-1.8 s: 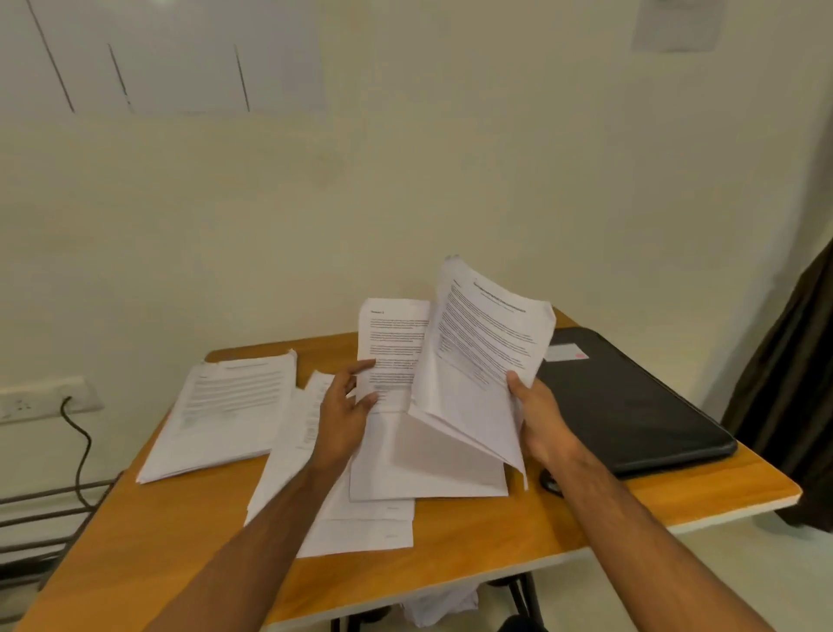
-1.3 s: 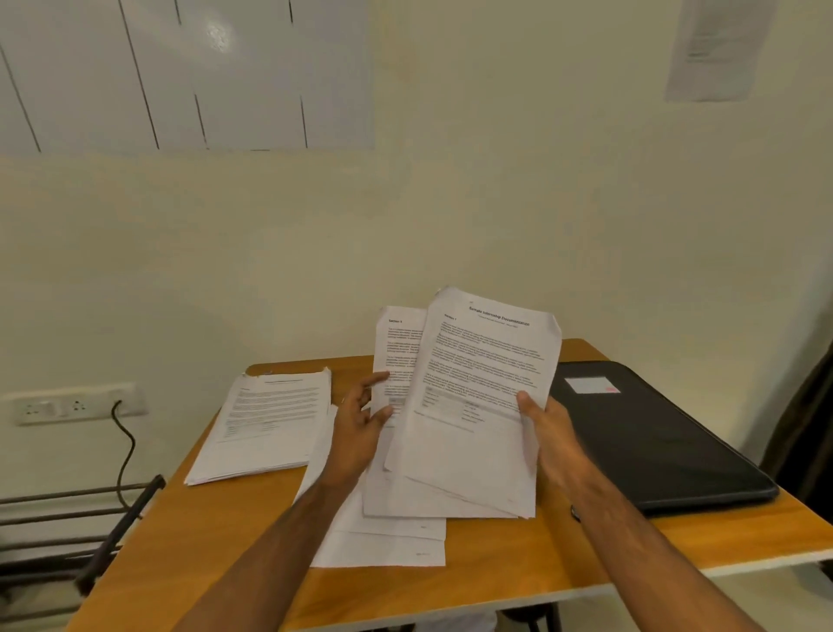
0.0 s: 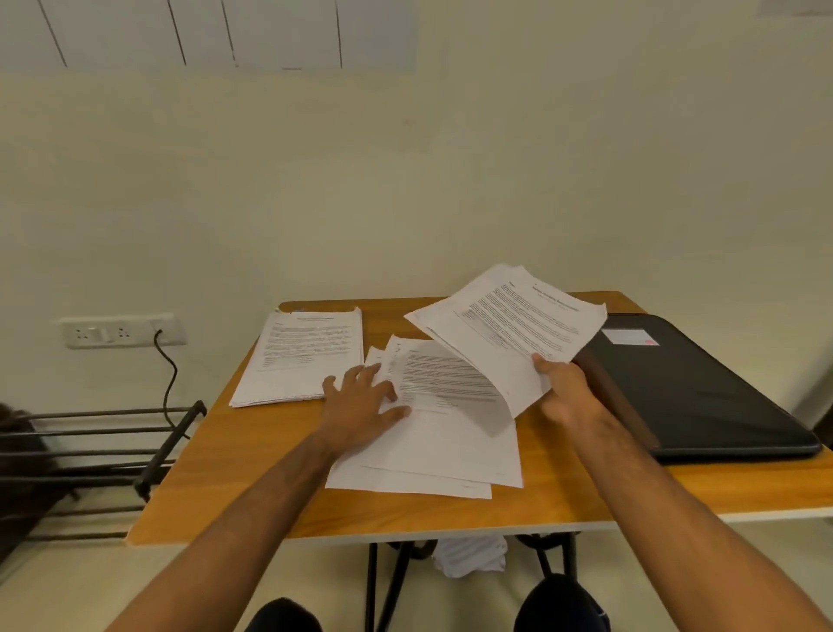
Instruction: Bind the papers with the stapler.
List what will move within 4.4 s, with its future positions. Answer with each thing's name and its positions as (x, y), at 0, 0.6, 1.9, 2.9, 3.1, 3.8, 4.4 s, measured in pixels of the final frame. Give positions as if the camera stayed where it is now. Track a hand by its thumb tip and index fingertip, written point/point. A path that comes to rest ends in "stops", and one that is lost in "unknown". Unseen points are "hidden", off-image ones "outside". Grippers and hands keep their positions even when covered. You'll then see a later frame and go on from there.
stack of printed papers: (508, 332) (531, 337) (501, 340) (461, 333) (528, 309) (544, 330) (523, 342)
printed paper sheet: (388, 358) (388, 358) (397, 316) hidden hidden hidden hidden
printed paper sheet: (384, 478) (384, 478) (384, 478) (384, 478) (384, 478) (384, 478) (415, 407)
left hand: (409, 408)/(397, 398) (408, 410)/(411, 387) (355, 293)/(353, 292) (404, 314)/(407, 310) (401, 338)/(404, 340) (416, 399)/(395, 362) (381, 358)/(380, 356)
right hand: (528, 361)/(526, 345) (542, 367)/(545, 347) (531, 361)/(529, 339) (504, 324)/(497, 310) (559, 324)/(557, 311) (560, 354)/(560, 341) (550, 356)/(546, 341)

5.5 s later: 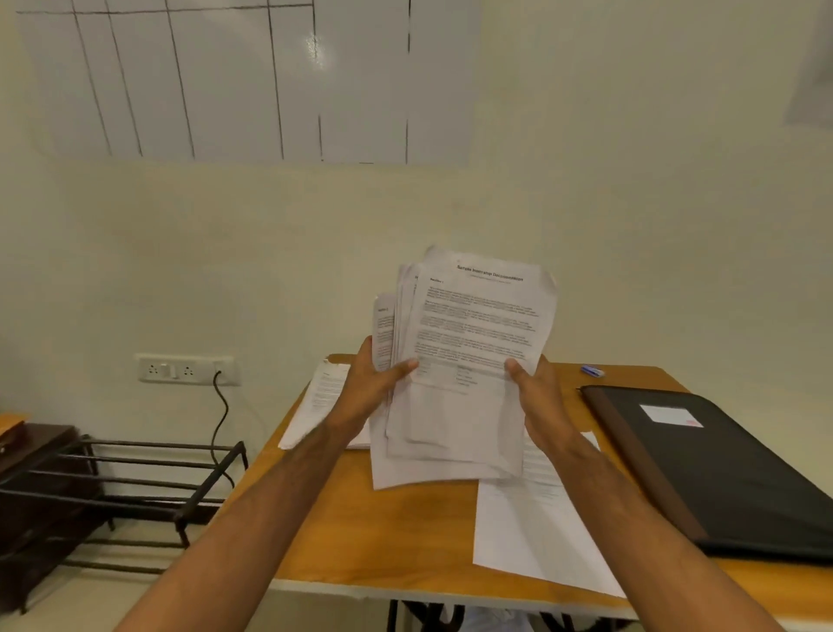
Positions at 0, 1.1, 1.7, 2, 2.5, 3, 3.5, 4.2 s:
stack of printed papers: (466, 361) (628, 406) (592, 402) (572, 392) (524, 371) (507, 387) stops
printed paper sheet: (534, 521) (540, 491) (489, 407) (476, 400) hidden hidden hidden hidden
blue and silver stapler: hidden hidden hidden hidden hidden hidden (540, 366) (538, 383)
left hand: (415, 357)/(396, 335) (496, 460)/(489, 443) (464, 401)/(459, 389) (463, 398)/(458, 387) (456, 373)/(462, 368) (458, 374)/(450, 357) (470, 327)/(455, 299) (470, 313)/(480, 302)
right hand: (506, 361)/(505, 342) (644, 432)/(641, 425) (618, 410)/(619, 391) (599, 400)/(604, 385) (562, 370)/(562, 355) (543, 373)/(573, 344) (567, 322)/(585, 304) (566, 324)/(551, 305)

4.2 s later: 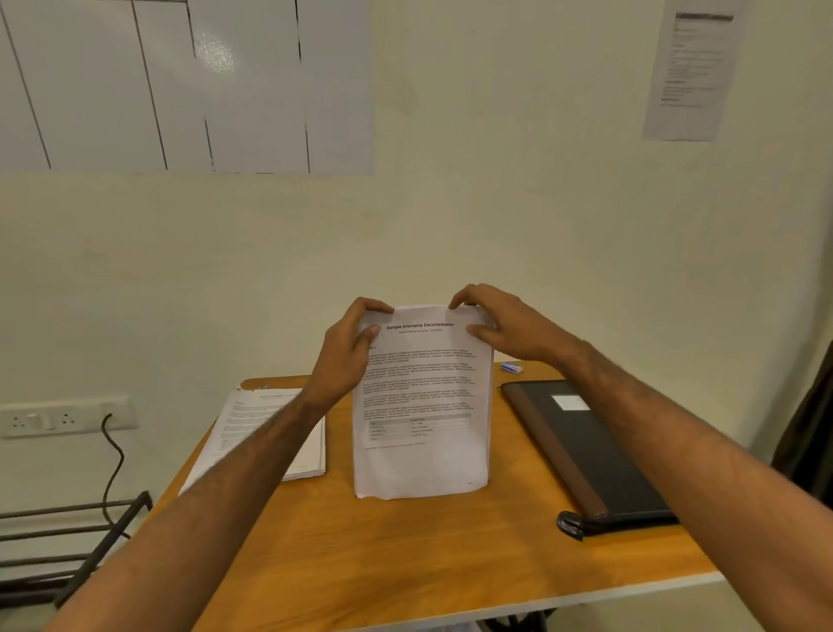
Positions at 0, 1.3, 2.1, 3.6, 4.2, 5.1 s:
stack of printed papers: (422, 401) (430, 411) (374, 475) (366, 521) (369, 498) (411, 389)
blue and silver stapler: (449, 388) hidden hidden (455, 426) (474, 437) (474, 437)
left hand: (375, 324)/(385, 313) (365, 304)/(382, 293) (404, 359)/(408, 349) (407, 407)/(405, 416) (402, 383)/(401, 392) (355, 328)/(356, 329)
right hand: (470, 327)/(455, 310) (485, 301)/(476, 307) (450, 372)/(442, 375) (458, 428)/(453, 424) (439, 400)/(429, 404) (446, 346)/(459, 334)

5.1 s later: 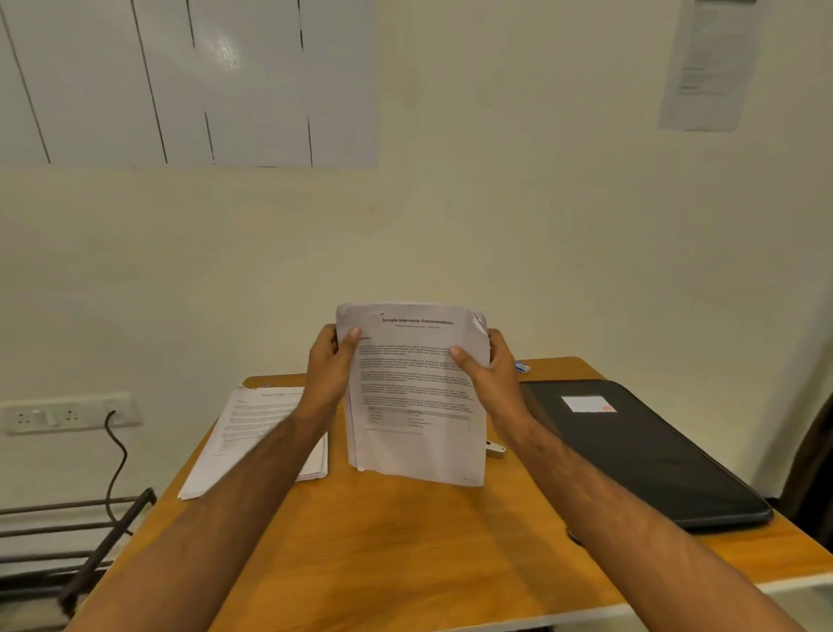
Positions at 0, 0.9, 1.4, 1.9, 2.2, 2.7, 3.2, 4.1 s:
stack of printed papers: (415, 392) (417, 393) (411, 395) (347, 475) (352, 512) (363, 512) (367, 514) (369, 516)
blue and silver stapler: (493, 448) (493, 448) (493, 448) (493, 448) (493, 448) (493, 448) (493, 448) (453, 424)
left hand: (357, 329)/(359, 329) (355, 318)/(372, 306) (349, 317)/(373, 300) (370, 337)/(384, 322) (427, 400)/(425, 412) (422, 405)/(423, 415) (435, 404)/(430, 412) (431, 403)/(426, 408)
right hand: (452, 347)/(466, 335) (468, 312)/(455, 297) (475, 314)/(470, 316) (439, 376)/(444, 380) (426, 414)/(434, 417) (442, 415)/(442, 419) (448, 411)/(450, 419) (452, 424)/(446, 430)

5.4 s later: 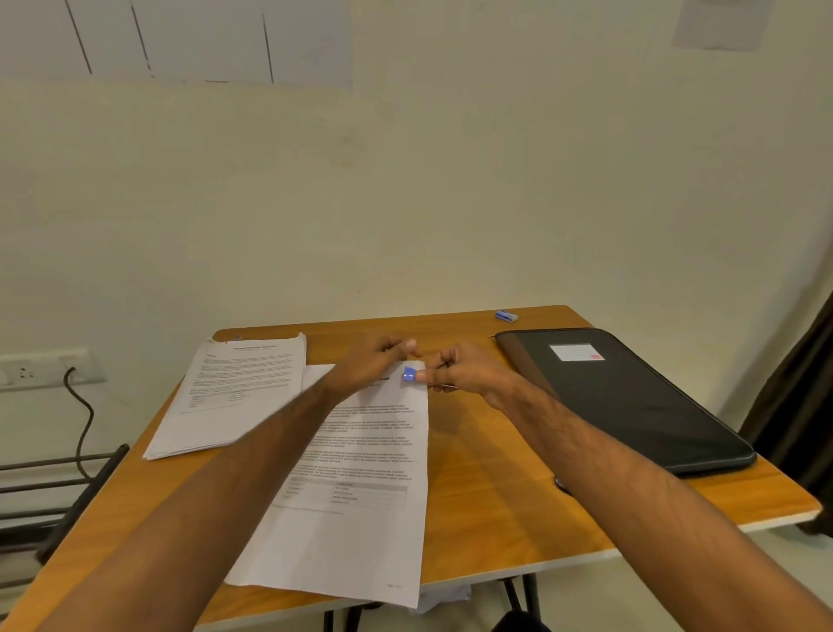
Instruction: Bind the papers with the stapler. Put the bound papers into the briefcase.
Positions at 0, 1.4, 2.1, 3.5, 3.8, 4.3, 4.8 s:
stack of printed papers: (349, 480) (372, 422) (381, 411) (247, 396) stops
blue and silver stapler: (424, 377) (452, 333) stops
black zippered briefcase: (622, 399) (622, 399) (622, 399) (622, 399) (622, 399) (613, 426) (579, 504)
left hand: (417, 345)/(416, 363) (379, 345)/(379, 344) (362, 324)/(352, 317) (428, 417)/(435, 404) (549, 437)/(543, 414) (546, 412)/(532, 413) (510, 502)/(473, 507)
right hand: (415, 376)/(421, 380) (457, 335)/(456, 329) (410, 372)/(401, 363) (519, 402)/(520, 382) (625, 418)/(651, 411) (639, 452)/(665, 433) (626, 480)/(656, 475)

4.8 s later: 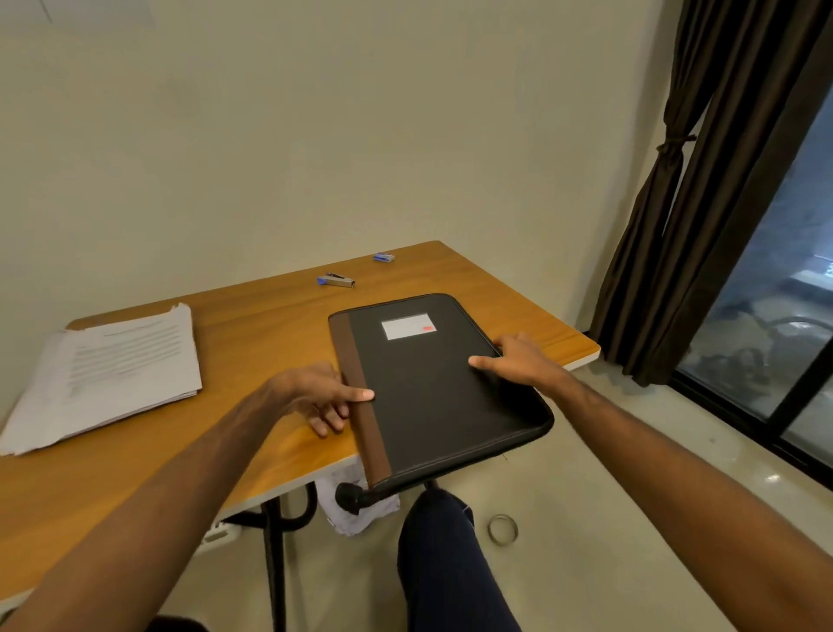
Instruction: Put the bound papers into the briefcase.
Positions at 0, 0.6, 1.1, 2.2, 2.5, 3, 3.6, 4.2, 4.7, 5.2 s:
black zippered briefcase: (432, 387) (335, 357) (216, 377) (248, 391) (245, 357) (260, 311) (209, 211) (240, 247) (356, 358) (415, 339)
left hand: (374, 398)/(347, 411) (278, 291)/(279, 305) (213, 238)/(209, 283) (232, 272)/(239, 304) (200, 241)/(204, 276) (171, 233)/(178, 269) (78, 231)/(116, 232) (109, 253)/(142, 268) (270, 342)/(273, 351) (358, 330)/(358, 330)
right hand: (466, 360)/(494, 355) (392, 318)/(426, 292) (380, 212)/(356, 213) (371, 262)/(370, 269) (402, 253)/(397, 253) (368, 302)/(362, 299) (364, 268)/(361, 274) (373, 189)/(347, 218) (408, 333)/(418, 326) (466, 318)/(466, 316)

